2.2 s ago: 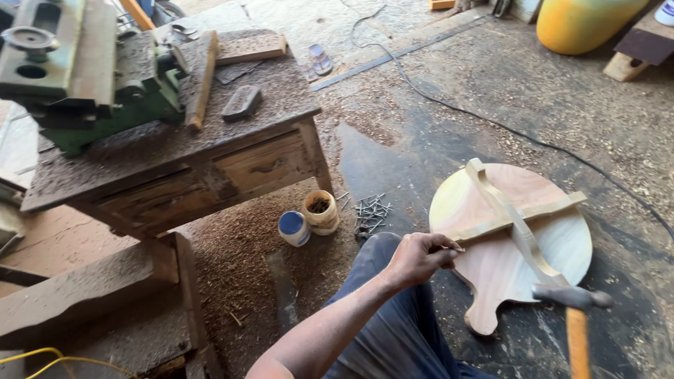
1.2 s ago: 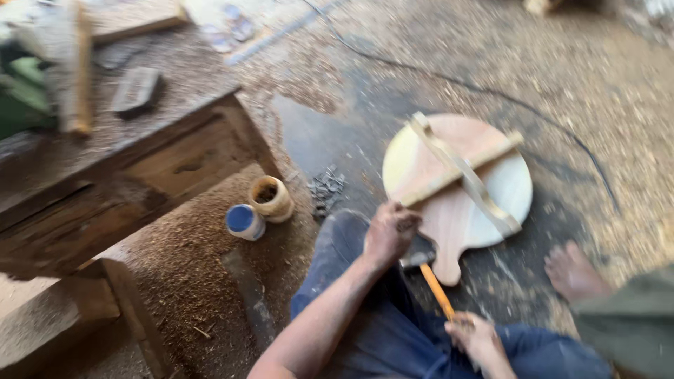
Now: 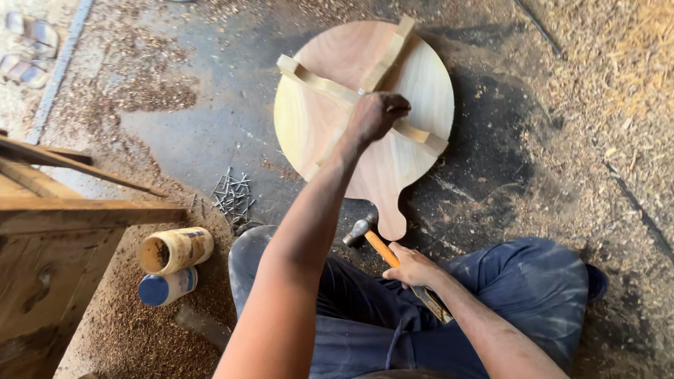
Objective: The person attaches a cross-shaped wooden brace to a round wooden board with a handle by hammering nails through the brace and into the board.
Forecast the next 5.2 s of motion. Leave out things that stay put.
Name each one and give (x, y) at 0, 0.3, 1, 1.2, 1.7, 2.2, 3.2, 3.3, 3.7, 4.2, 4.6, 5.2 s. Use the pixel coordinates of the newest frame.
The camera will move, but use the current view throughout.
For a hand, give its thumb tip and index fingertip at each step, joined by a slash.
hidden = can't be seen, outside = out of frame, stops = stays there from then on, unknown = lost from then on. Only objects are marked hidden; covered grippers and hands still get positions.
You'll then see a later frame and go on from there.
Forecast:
ball-peen hammer with orange handle: (388, 256) (385, 252) (384, 249) (383, 249) (435, 246) (472, 197) (432, 161) (436, 159) (444, 157) (452, 159) (446, 157) (442, 160)
left hand: (404, 112)/(405, 107) (404, 114)/(406, 111) (403, 114)/(410, 112) (402, 114)/(409, 114) (398, 110)/(406, 113) (398, 114)/(408, 114) (395, 119)/(406, 114) (395, 120)/(407, 114) (399, 110)/(406, 107) (391, 122)/(393, 111) (392, 126)/(398, 119) (392, 124)/(397, 119)
right hand: (386, 276)/(392, 252) (382, 271)/(389, 248) (383, 268)/(391, 241) (382, 268)/(387, 242) (426, 271)/(433, 246) (448, 225)/(458, 203) (424, 190)/(440, 164) (424, 190)/(439, 164) (430, 188)/(440, 160) (434, 189)/(444, 164) (431, 190)/(439, 164) (429, 191)/(436, 166)

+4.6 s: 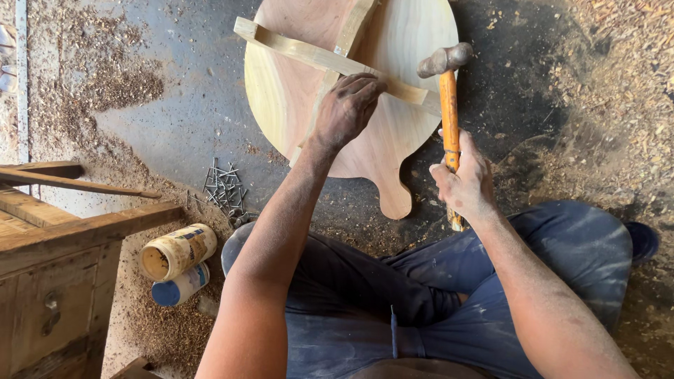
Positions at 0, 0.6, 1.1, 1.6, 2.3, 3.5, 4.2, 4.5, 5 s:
left hand: (378, 96)/(383, 86) (377, 94)/(382, 86) (382, 90)/(381, 84) (389, 94)/(386, 87) (393, 77)/(397, 70) (392, 87)/(402, 72) (392, 88)/(392, 67) (392, 90)/(396, 68) (388, 87)/(394, 63)
right hand: (435, 168)/(443, 133) (434, 170)/(440, 135) (433, 172)/(440, 137) (433, 172)/(438, 137) (434, 172)/(441, 136) (435, 171)/(441, 136) (445, 175)/(453, 137) (446, 176)/(454, 138) (448, 172)/(457, 133)

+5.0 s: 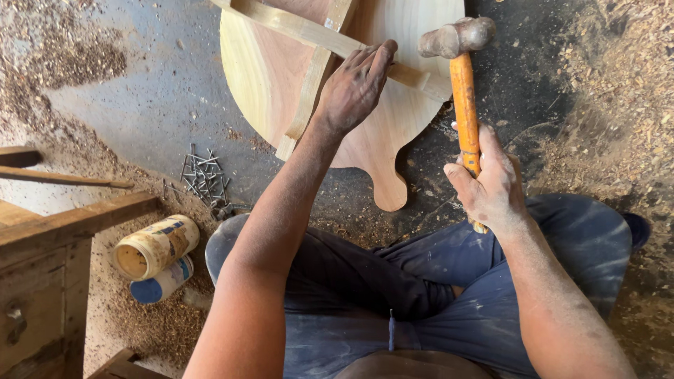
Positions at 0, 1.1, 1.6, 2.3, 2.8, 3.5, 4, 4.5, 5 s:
ball-peen hammer with orange handle: (465, 114) (450, 108) (460, 114) (503, 137) (494, 150) (506, 145) (503, 135) (453, 116) (466, 112)
steel nail: hidden hidden hidden (391, 89) (396, 102) (382, 55) (396, 57) (392, 65) (392, 64)
left hand: (382, 66)/(390, 38) (380, 58)/(382, 28) (378, 62)/(378, 32) (366, 73)/(380, 39) (383, 119)/(379, 102) (382, 53)/(385, 48) (394, 53)/(396, 52) (390, 59)/(392, 58) (391, 56)/(392, 61)
right hand: (449, 165)/(460, 122) (435, 164)/(445, 125) (436, 165)/(448, 129) (462, 189)/(479, 142) (464, 198)/(474, 169) (471, 195)/(482, 164) (471, 191)/(481, 158) (443, 178)/(449, 154) (439, 164)/(443, 152)

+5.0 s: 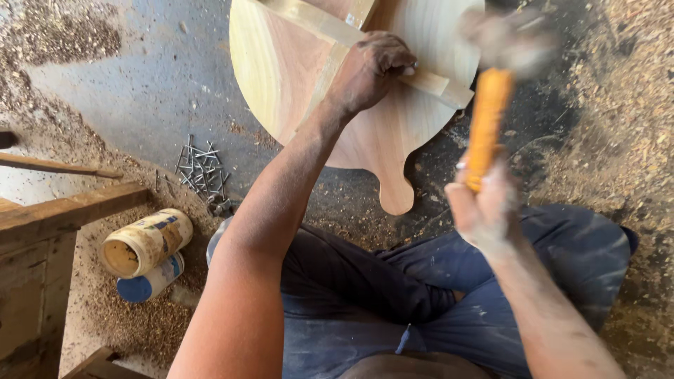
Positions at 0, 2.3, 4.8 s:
ball-peen hammer with orange handle: (488, 124) (547, 144) (503, 124)
left hand: (411, 62)/(411, 66) outside unknown
right hand: (456, 173)/(461, 161) (499, 170)/(517, 159) (469, 155)/(480, 140)

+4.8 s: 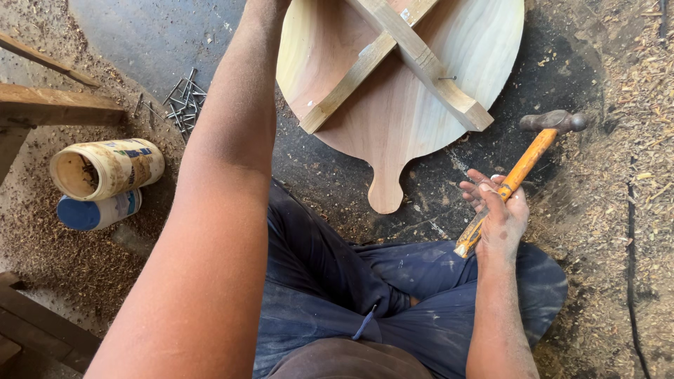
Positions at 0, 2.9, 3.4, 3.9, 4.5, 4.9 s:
ball-peen hammer with orange handle: (523, 168) (529, 125) (529, 123) (548, 130) (634, 163) (483, 149)
right hand: (484, 186)/(497, 176) (494, 133)/(495, 135) (493, 130)/(494, 131) (513, 139)/(517, 138) (562, 200)/(578, 172) (461, 183)/(456, 195)

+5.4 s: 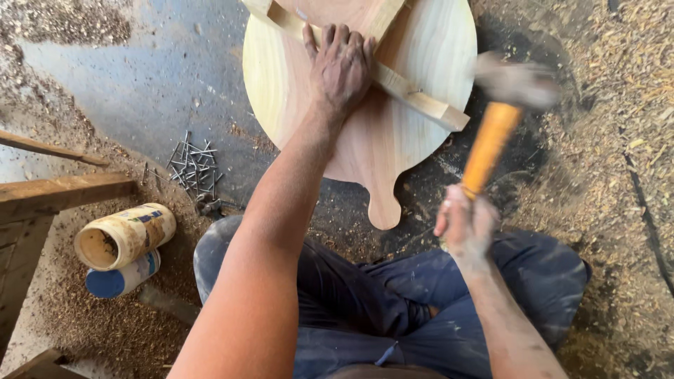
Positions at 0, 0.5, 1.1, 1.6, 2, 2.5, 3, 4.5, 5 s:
ball-peen hammer with orange handle: (488, 149) (632, 208) (613, 201) (628, 224) (522, 117) (448, 141) (433, 123) (508, 158) (600, 195)
cross-shaped wooden brace: (357, 61) (355, 61) (354, 61) (354, 67) (358, 61) (357, 62) (350, 45) (359, 56) (358, 59)
right hand: (460, 183)/(452, 194) (541, 225)/(518, 226) (466, 178)/(457, 192) (509, 195)/(493, 197) (497, 173)/(482, 177) (451, 179)/(444, 194) (437, 169)/(432, 191) (440, 175)/(438, 185) (479, 171)/(462, 184)

